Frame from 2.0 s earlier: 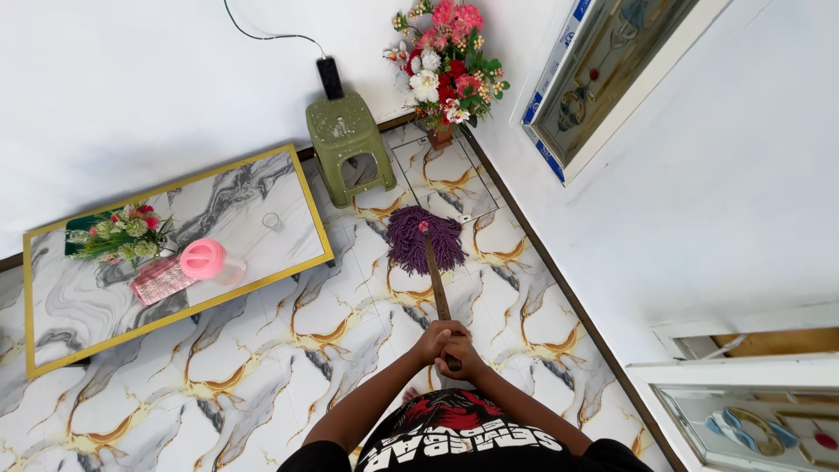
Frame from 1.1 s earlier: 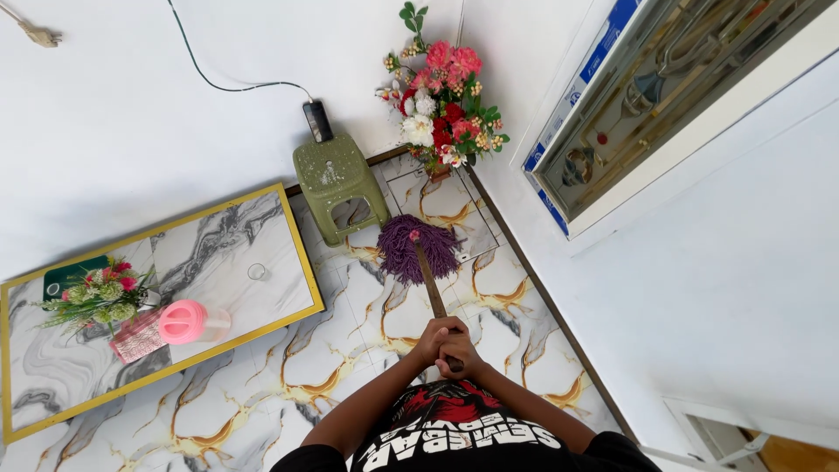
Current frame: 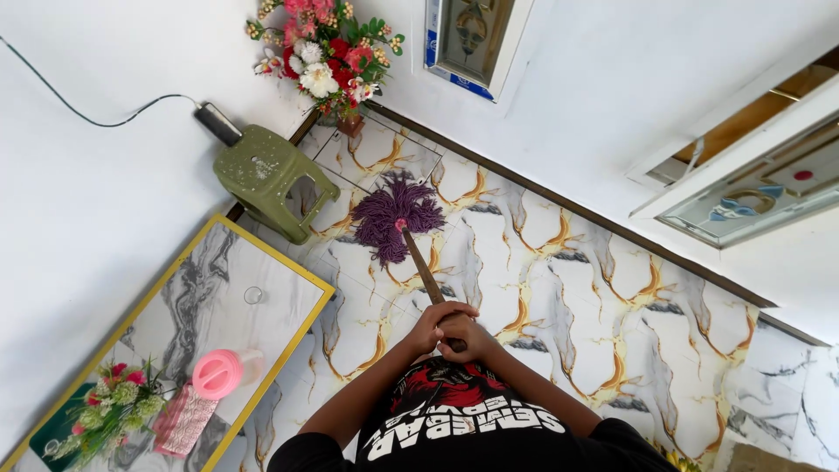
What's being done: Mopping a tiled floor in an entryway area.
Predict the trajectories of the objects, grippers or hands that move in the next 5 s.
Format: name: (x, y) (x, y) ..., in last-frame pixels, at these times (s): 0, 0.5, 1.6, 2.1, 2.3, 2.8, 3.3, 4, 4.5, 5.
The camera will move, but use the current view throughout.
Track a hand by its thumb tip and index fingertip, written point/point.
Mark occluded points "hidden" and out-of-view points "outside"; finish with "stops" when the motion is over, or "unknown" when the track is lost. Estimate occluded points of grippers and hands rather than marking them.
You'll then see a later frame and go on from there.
purple string mop with wooden handle: (418, 260) (416, 328) outside outside outside outside outside outside (258, 431) (343, 335)
left hand: (438, 330)/(471, 314) (437, 401)/(464, 395) outside outside outside outside outside outside outside (300, 414)/(325, 425)
right hand: (443, 347)/(445, 342) (433, 413)/(433, 410) outside outside outside outside outside outside outside (297, 421)/(305, 425)

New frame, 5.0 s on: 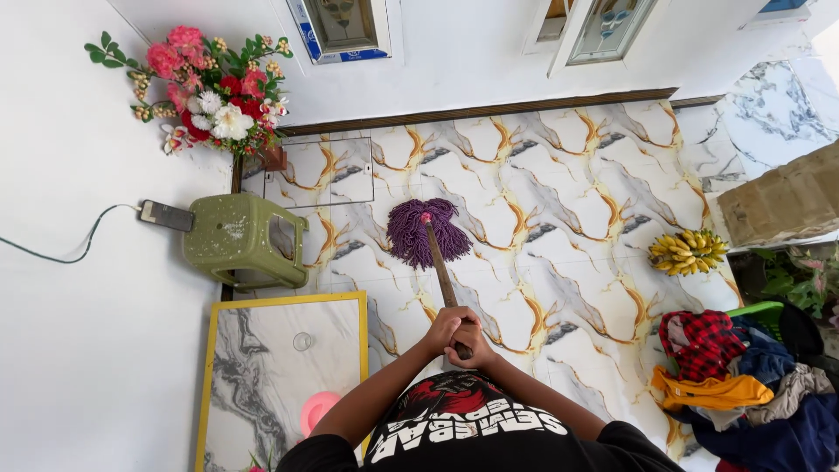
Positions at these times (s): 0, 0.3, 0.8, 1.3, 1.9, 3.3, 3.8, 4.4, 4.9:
purple string mop with wooden handle: (437, 256) (443, 207) (421, 123) (394, 60) (425, 72) (466, 257) (492, 350) outside outside
left hand: (458, 318)/(476, 325) (465, 252)/(480, 263) (438, 157)/(454, 170) (400, 88)/(419, 107) (444, 93)/(460, 114) (482, 311)/(503, 316) (518, 405)/(538, 403) outside outside
right hand: (447, 350)/(455, 348) (452, 292)/(459, 291) (432, 207)/(440, 204) (398, 141)/(405, 138) (437, 149)/(442, 147) (473, 351)/(482, 345) (504, 432)/(515, 425) outside outside

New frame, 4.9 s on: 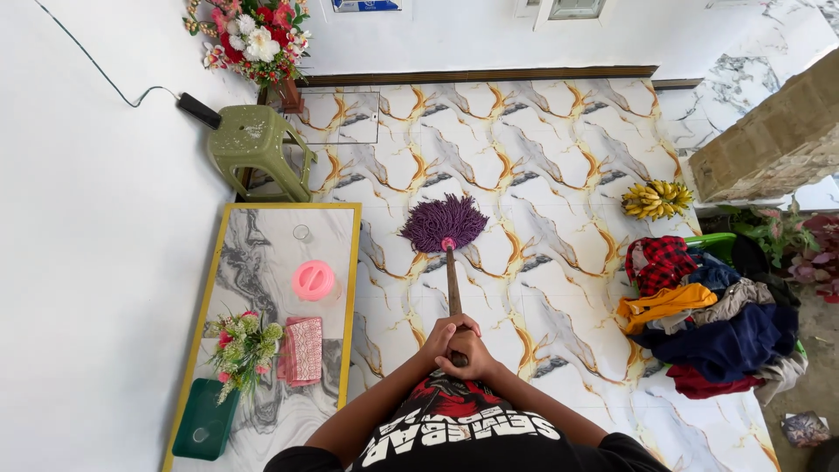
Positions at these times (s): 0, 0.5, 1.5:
purple string mop with wooden handle: (451, 275) (434, 372) outside
left hand: (452, 323)/(474, 333) (434, 448)/(459, 448) outside
right hand: (439, 362)/(451, 358) (420, 468)/(429, 464) outside

